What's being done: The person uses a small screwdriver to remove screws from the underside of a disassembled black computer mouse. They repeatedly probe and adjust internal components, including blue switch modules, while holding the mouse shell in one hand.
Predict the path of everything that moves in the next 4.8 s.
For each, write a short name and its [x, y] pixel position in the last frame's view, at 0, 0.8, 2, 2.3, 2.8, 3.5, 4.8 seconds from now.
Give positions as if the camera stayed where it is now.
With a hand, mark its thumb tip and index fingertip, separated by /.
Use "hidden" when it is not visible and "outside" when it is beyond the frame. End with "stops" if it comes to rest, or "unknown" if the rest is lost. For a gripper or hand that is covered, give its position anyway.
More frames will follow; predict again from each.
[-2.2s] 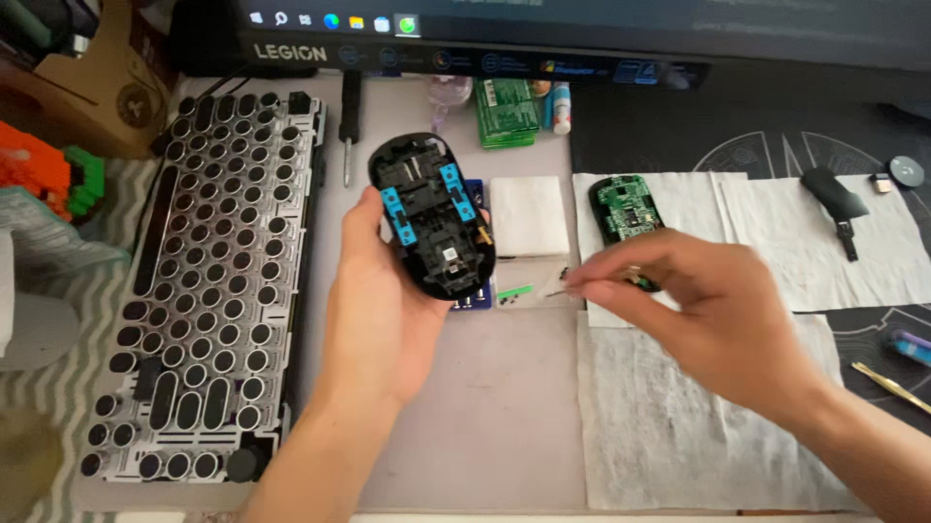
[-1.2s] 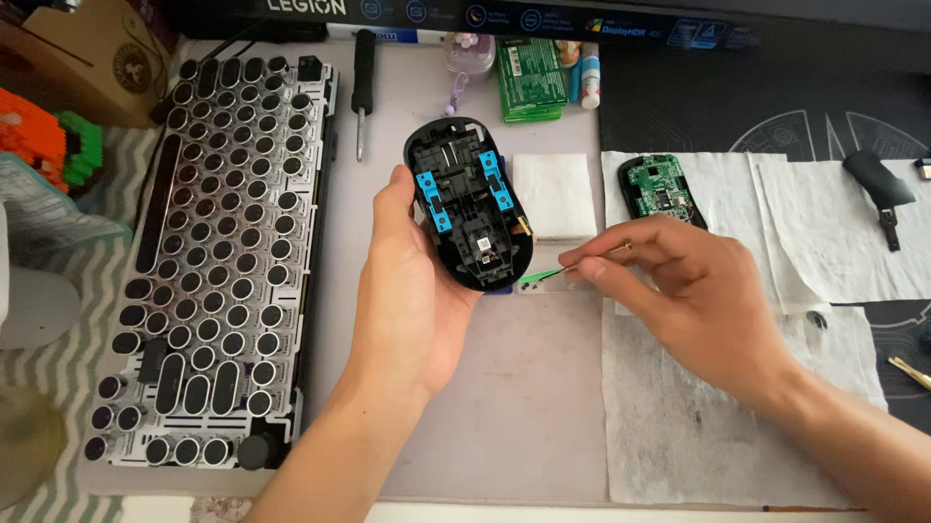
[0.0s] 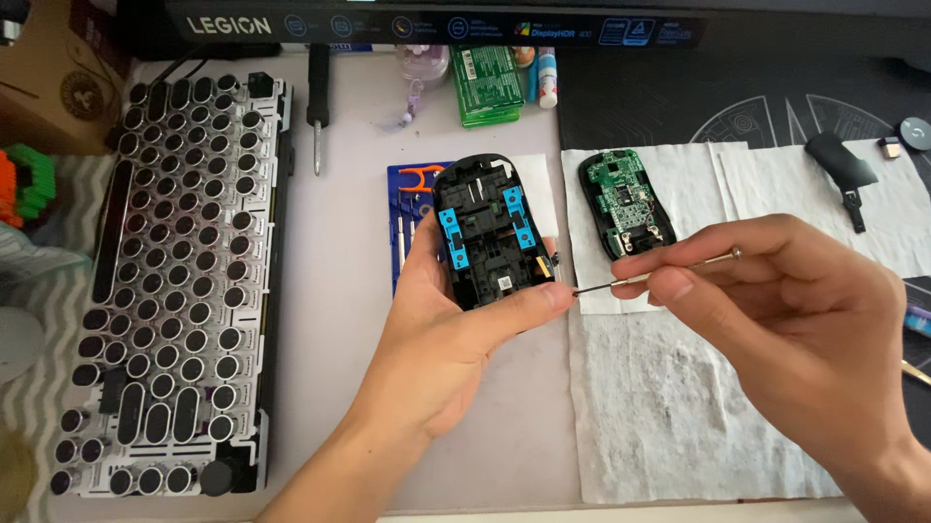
black mouse shell with blue switch modules: [490, 237] [489, 235] [513, 246] [544, 265] [568, 283] [570, 287] [592, 315]
small silver precision screwdriver: [658, 273] [653, 278] [673, 281] [667, 288] [629, 279] [632, 276] [699, 373]
gold tweezers: [918, 373] [918, 373] [918, 373] [918, 373] [918, 373] [918, 373] [893, 355]
left hand: [559, 295]/[505, 210] [558, 299]/[503, 206] [462, 248]/[501, 191] [487, 236]/[541, 202] [518, 242]/[573, 218] [521, 241]/[577, 220] [556, 274]/[595, 261]
right hand: [659, 283]/[665, 269] [654, 287]/[655, 267] [678, 290]/[685, 278] [665, 304]/[681, 278] [617, 283]/[618, 268] [623, 280]/[625, 267] [888, 364]/[903, 346]

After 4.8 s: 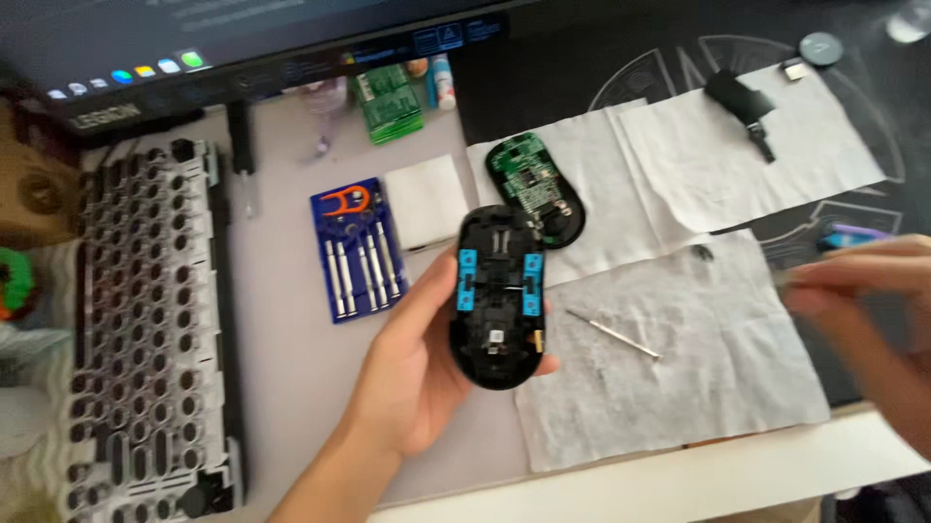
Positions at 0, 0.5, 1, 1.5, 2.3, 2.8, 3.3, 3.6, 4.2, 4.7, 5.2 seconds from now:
black mouse shell with blue switch modules: [498, 296] [505, 303] [505, 303] [506, 303] [484, 291] [479, 287] [459, 276] [460, 277] [491, 298] [481, 292] [484, 293]
gold tweezers: [793, 278] [551, 315] [542, 308] [570, 330] [610, 361] [585, 356] [667, 333] [710, 321] [712, 324] [715, 327] hidden
tiny black screw: hidden hidden hidden hidden [563, 354] [559, 353] [542, 334] [542, 332] hidden hidden [557, 355]
left hand: [450, 265]/[498, 245] [463, 266]/[509, 241] [465, 266]/[509, 237] [466, 267]/[511, 237] [545, 349]/[516, 265] [546, 354]/[502, 259] [530, 339]/[483, 251] [528, 339]/[479, 251] [544, 352]/[483, 246] [548, 355]/[504, 268] [547, 351]/[501, 270]
right hand: [802, 286]/[811, 267] [534, 324]/[529, 311] [520, 316]/[515, 301] [529, 321]/[516, 317] [622, 360]/[623, 356] [611, 365]/[604, 355] [651, 347]/[646, 330] [674, 318]/[670, 311] [580, 359]/[571, 356] [571, 356]/[578, 362] [588, 350]/[584, 345]

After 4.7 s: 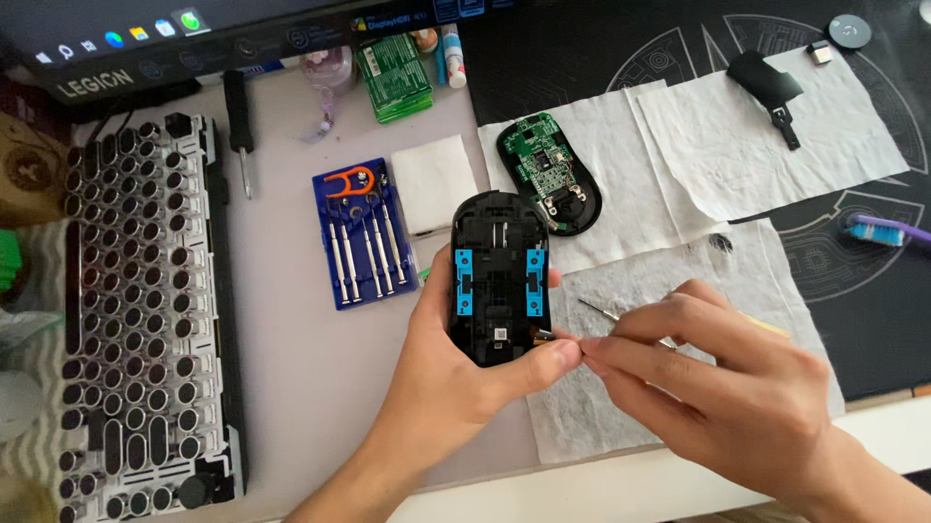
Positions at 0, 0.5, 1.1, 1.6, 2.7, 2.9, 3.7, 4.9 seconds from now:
black mouse shell with blue switch modules: [499, 280] [500, 282] [465, 263] [429, 254] [440, 254] [444, 256] [443, 253] [479, 264]
small silver precision screwdriver: [611, 315] [611, 315] [638, 309] [584, 291] [593, 299] [577, 305] [552, 300] [625, 282]
tiny black screw: hidden [577, 347] [546, 313] [513, 289] hidden hidden hidden [543, 287]
left hand: [570, 347]/[522, 256] [568, 343]/[518, 258] [537, 312]/[493, 241] [499, 290]/[456, 226] [515, 300]/[465, 229] [518, 303]/[467, 231] [516, 298]/[468, 228] [550, 325]/[491, 239]
right hand: [593, 349]/[601, 355] [609, 342]/[606, 337] [657, 330]/[656, 319] [589, 293]/[570, 276] [572, 299]/[566, 291] [575, 313]/[546, 293] [587, 313]/[561, 311] [614, 288]/[591, 289]

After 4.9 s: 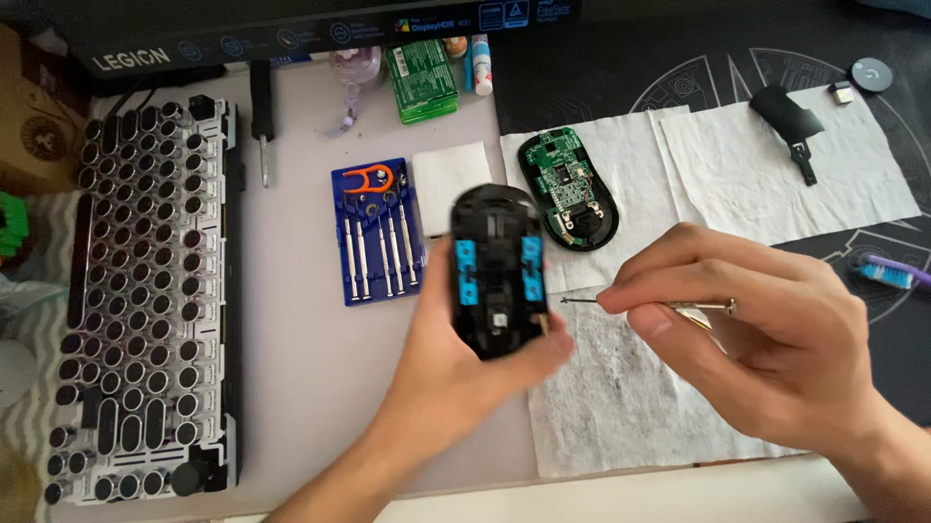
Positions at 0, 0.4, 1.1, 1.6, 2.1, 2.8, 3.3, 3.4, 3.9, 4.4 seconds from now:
black mouse shell with blue switch modules: [498, 272] [542, 310] [543, 317] [550, 317] [562, 327] stops
small silver precision screwdriver: [652, 304] [646, 305] [631, 295] [685, 280] [635, 311] [644, 289] [636, 296] [631, 300] stops
left hand: [566, 339]/[510, 248] [504, 329]/[552, 250] [479, 295]/[566, 247] [503, 314]/[555, 241] [530, 311]/[573, 248] stops
right hand: [638, 308]/[613, 307] [611, 307]/[591, 302] [596, 304]/[576, 302] [672, 279]/[641, 288] [608, 322]/[590, 306] [616, 300]/[611, 298] [614, 297]/[614, 290] [610, 306]/[609, 293] stops

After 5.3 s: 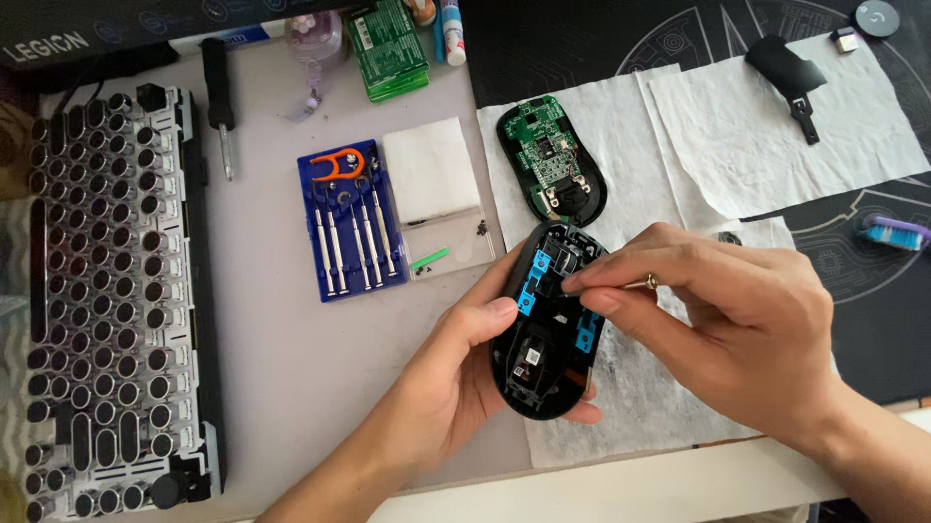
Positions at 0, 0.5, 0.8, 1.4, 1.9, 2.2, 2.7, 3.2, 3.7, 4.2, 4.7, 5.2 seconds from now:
black mouse shell with blue switch modules: [548, 320] [550, 321] [553, 321] [556, 315] [557, 313] [557, 311] [558, 307] [573, 302] [580, 314] stops
small silver precision screwdriver: [614, 288] [614, 292] [615, 291] [617, 290] [629, 289] [644, 281] [657, 275] [719, 283] [747, 290] [692, 311] [650, 309] [654, 301]
left hand: [515, 303]/[563, 230] [514, 302]/[562, 229] [522, 306]/[557, 228] [521, 301]/[551, 244] [522, 296]/[550, 261] [521, 293]/[549, 264] [514, 284]/[552, 271] [521, 292]/[572, 245] [536, 305]/[591, 309] [542, 305]/[602, 308] [543, 305]/[603, 317] [545, 308]/[604, 316]
right hand: [590, 295]/[588, 278] [589, 299]/[583, 283] [591, 300]/[589, 286] [595, 295]/[590, 282] [605, 299]/[601, 279] [619, 288]/[624, 271] [633, 278]/[639, 261] [703, 282]/[706, 270] [754, 291]/[744, 280] [672, 312]/[689, 295] [627, 305]/[631, 295] [632, 301]/[638, 287]

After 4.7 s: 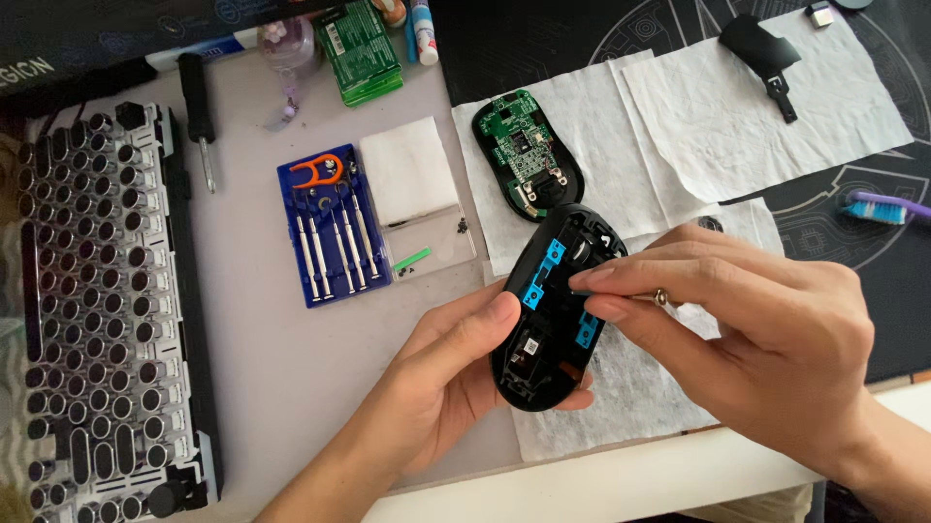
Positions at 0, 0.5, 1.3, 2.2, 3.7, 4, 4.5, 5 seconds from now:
black mouse shell with blue switch modules: [557, 308] [558, 307] [558, 307] [506, 240] [382, 238] [353, 229] [336, 233] [339, 236]
small silver precision screwdriver: [623, 296] [626, 289] [637, 267] [786, 273] [784, 244] [784, 244] [773, 243] [669, 166]
left hand: [513, 298]/[578, 307] [516, 301]/[580, 306] [519, 303]/[579, 300] [479, 281]/[482, 207] [316, 215]/[406, 184] [288, 220]/[364, 170] [296, 228]/[376, 189] [290, 227]/[371, 189]
right hand: [595, 294]/[599, 284] [600, 290]/[605, 276] [625, 268]/[621, 259] [784, 281]/[789, 277] [774, 118]/[757, 98] [739, 389]/[723, 369] [786, 250]/[778, 240] [695, 183]/[683, 163]

